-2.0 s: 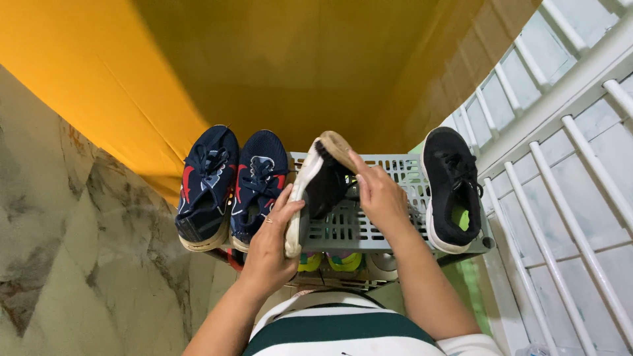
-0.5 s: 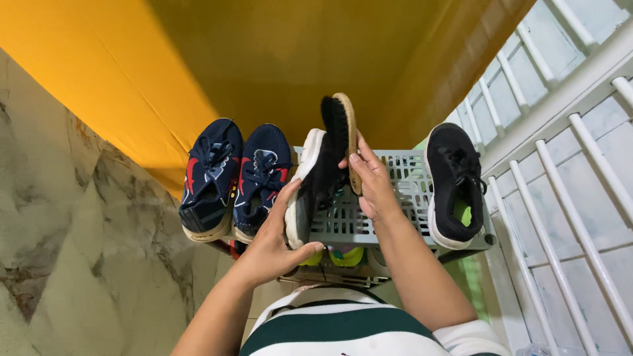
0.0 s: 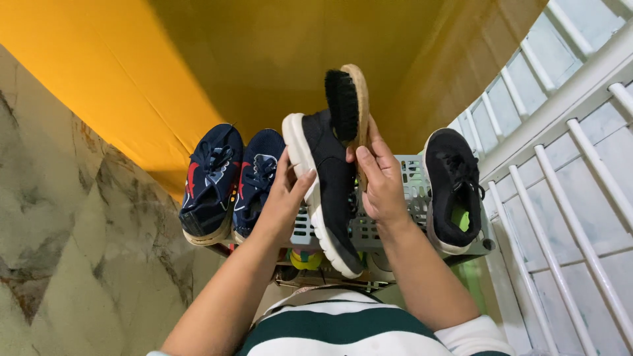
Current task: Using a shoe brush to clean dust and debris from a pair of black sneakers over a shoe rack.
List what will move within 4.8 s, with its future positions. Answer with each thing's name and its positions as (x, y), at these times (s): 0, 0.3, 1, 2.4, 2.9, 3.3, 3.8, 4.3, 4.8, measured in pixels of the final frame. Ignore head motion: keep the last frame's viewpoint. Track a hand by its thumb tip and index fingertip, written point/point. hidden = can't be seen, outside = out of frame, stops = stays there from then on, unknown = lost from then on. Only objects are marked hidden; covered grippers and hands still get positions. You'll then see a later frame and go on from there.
black sneaker with white sole: (324, 188) (315, 155) (307, 155) (306, 191) (314, 183) (313, 200) (301, 192) (302, 194) (308, 192)
wooden shoe brush: (352, 114) (362, 107) (336, 155) (322, 167) (298, 208) (324, 157) (327, 155) (309, 181) (338, 153)
left hand: (311, 173)/(294, 146) (318, 168)/(296, 131) (328, 175)/(285, 128) (304, 243)/(284, 176) (305, 242)/(302, 198) (306, 244)/(294, 187) (298, 237)/(271, 185) (299, 238)/(274, 192) (298, 242)/(277, 185)
right hand: (359, 149)/(361, 116) (377, 151)/(379, 116) (367, 180)/(356, 155) (354, 193)/(337, 164) (344, 225)/(315, 201) (354, 178)/(338, 150) (357, 184)/(345, 152) (342, 203)/(323, 174) (364, 175)/(353, 150)

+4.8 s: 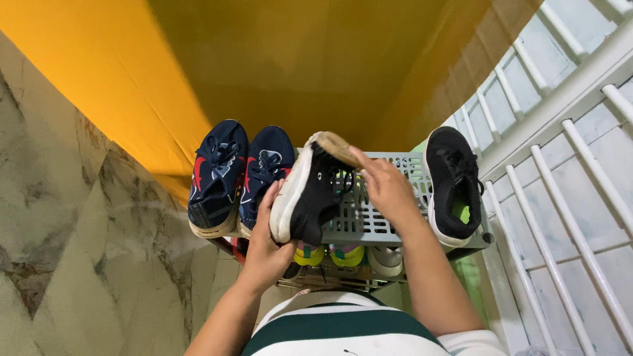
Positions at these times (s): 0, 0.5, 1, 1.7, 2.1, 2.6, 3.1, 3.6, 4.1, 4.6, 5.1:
black sneaker with white sole: (309, 190) (316, 182) (312, 198) (296, 176) (296, 168) (287, 168) (309, 156) (297, 154) (295, 145) (298, 153) (302, 167)
wooden shoe brush: (337, 151) (298, 208) (331, 144) (288, 220) (294, 198) (334, 156) (303, 181) (374, 129) (317, 166) (374, 127) (342, 154)
left hand: (298, 239)/(278, 183) (294, 237)/(295, 201) (287, 242)/(291, 196) (305, 232)/(272, 183) (303, 214)/(268, 174) (287, 202)/(257, 171) (272, 195)/(260, 170) (257, 193)/(248, 170) (249, 189)/(248, 175) (267, 215)/(246, 175) (274, 230)/(280, 198)
right hand: (364, 174)/(352, 148) (348, 221)/(317, 199) (359, 166)/(346, 139) (341, 233)/(311, 213) (343, 215)/(312, 195) (362, 185)/(351, 157) (345, 201)/(322, 179) (393, 159)/(389, 131) (358, 191)/(336, 164) (392, 158)/(391, 128) (374, 188)/(364, 155)

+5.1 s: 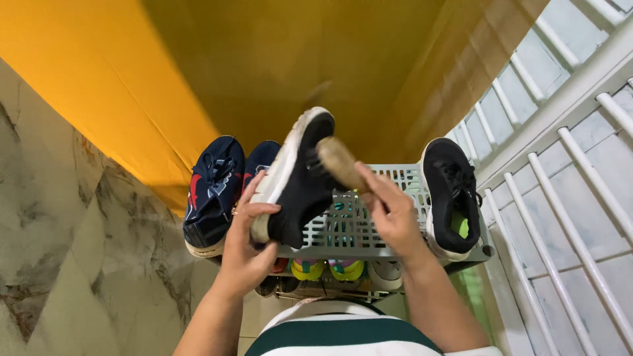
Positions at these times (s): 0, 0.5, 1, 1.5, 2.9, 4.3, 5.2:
black sneaker with white sole: (298, 178) (309, 201) (309, 197) (313, 204) (294, 171) (296, 159) (319, 188)
wooden shoe brush: (337, 164) (344, 143) (373, 132) (356, 140) (376, 134) (293, 193) (368, 145)
left hand: (270, 242)/(276, 210) (276, 258)/(281, 228) (274, 257)/(279, 223) (277, 255)/(273, 226) (252, 229)/(237, 190) (242, 200)/(240, 181) (304, 235)/(295, 190)
right hand: (370, 198)/(360, 165) (371, 173)/(363, 145) (395, 173)/(394, 138) (379, 170)/(374, 141) (393, 169)/(394, 137) (337, 211)/(316, 191) (388, 178)/(390, 147)

